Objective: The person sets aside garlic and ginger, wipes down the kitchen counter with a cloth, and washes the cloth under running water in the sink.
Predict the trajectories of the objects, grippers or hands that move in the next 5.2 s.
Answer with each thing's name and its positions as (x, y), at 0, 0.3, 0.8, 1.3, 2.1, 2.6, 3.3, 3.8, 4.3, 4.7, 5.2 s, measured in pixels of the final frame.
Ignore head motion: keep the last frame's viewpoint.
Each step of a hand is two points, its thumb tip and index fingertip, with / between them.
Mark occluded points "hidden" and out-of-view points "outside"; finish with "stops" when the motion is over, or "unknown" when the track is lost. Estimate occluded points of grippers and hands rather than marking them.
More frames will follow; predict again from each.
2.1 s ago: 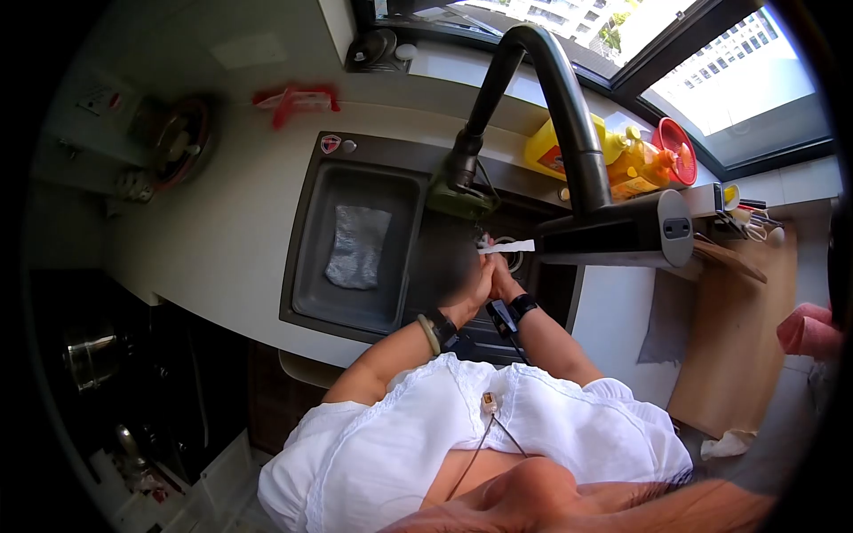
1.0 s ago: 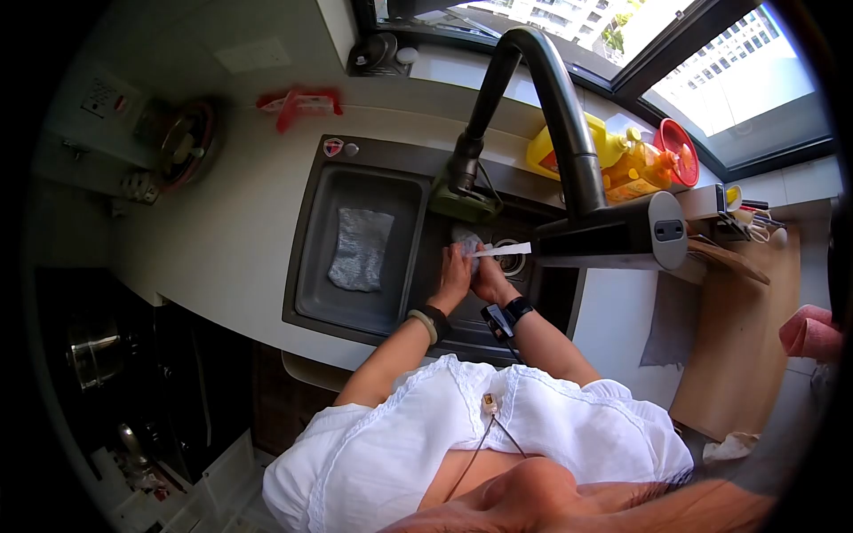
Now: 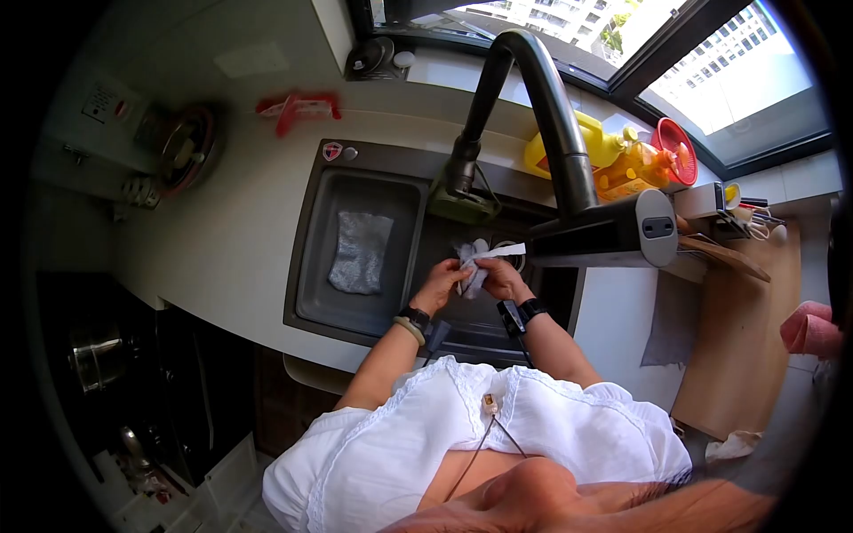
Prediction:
left hand: (469, 267)/(470, 264) (450, 252)/(448, 254) (461, 265)/(454, 249) (458, 267)/(458, 249) (467, 250)/(463, 255) (454, 276)/(448, 259) (480, 261)/(460, 233) (469, 253)/(461, 251) (455, 263)/(451, 274) (469, 268)/(471, 270) (446, 252)/(443, 250)
right hand: (475, 257)/(469, 257) (485, 258)/(477, 254) (502, 238)/(490, 240) (499, 248)/(483, 242) (469, 262)/(464, 263) (483, 253)/(477, 255) (479, 255)/(468, 252) (468, 255)/(458, 255) (474, 271)/(475, 255) (476, 278)/(474, 241) (496, 262)/(495, 253)

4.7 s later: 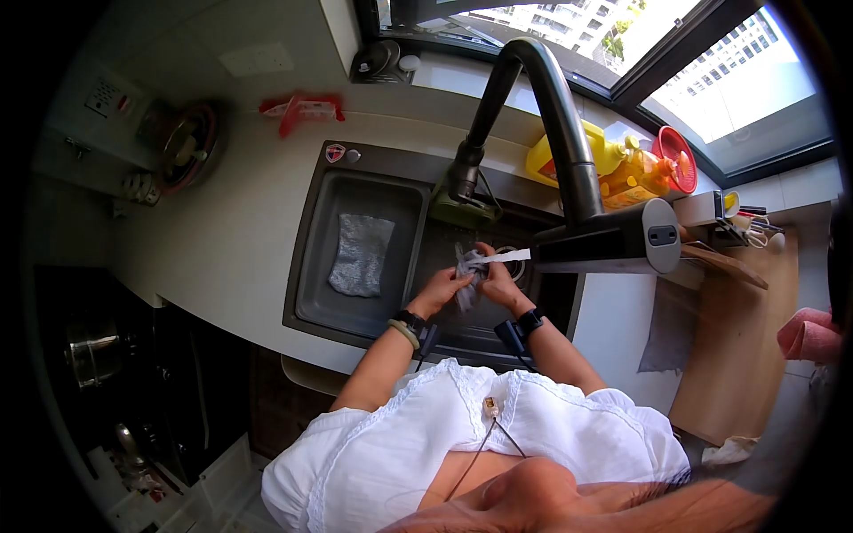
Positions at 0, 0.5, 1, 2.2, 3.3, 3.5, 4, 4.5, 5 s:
light grey dishcloth: (469, 272) (470, 269) (491, 270) (471, 261) (466, 266) (470, 265) (464, 273) (471, 260) (472, 251)
left hand: (469, 273)/(472, 275) (446, 256)/(444, 254) (466, 288)/(458, 278) (469, 256)/(454, 233) (448, 251)/(454, 260) (458, 256)/(460, 261) (447, 247)/(473, 254) (471, 276)/(464, 251) (474, 265)/(460, 233)
right hand: (476, 282)/(474, 246) (496, 267)/(495, 258) (526, 250)/(524, 244) (486, 247)/(469, 248) (476, 265)/(470, 263) (483, 268)/(482, 265) (477, 257)/(465, 255) (488, 245)/(473, 245) (481, 246)/(467, 246)

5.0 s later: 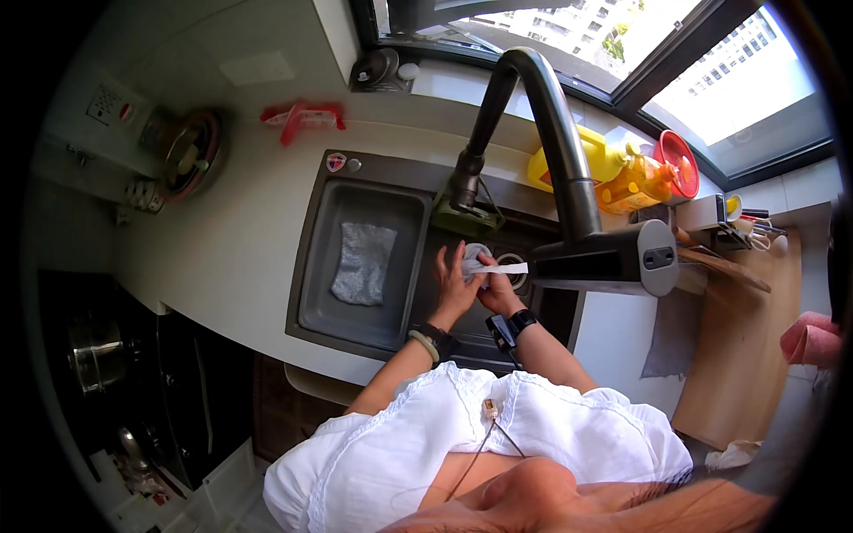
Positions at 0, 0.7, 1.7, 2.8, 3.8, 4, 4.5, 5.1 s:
light grey dishcloth: (475, 260) (470, 273) (469, 299) (493, 320) (496, 340) (502, 338) (496, 320) (497, 344)
left hand: (476, 274)/(462, 242) (472, 272)/(466, 272) (467, 279)/(457, 283) (490, 328)/(481, 292) (483, 346)/(478, 325) (491, 354)/(485, 331) (472, 315)/(473, 299) (487, 351)/(500, 324)
right hand: (483, 255)/(469, 255) (466, 271)/(456, 276) (479, 222)/(479, 228) (506, 320)/(504, 297) (518, 351)/(514, 323) (530, 337)/(524, 316) (520, 346)/(527, 325) (510, 352)/(492, 337)

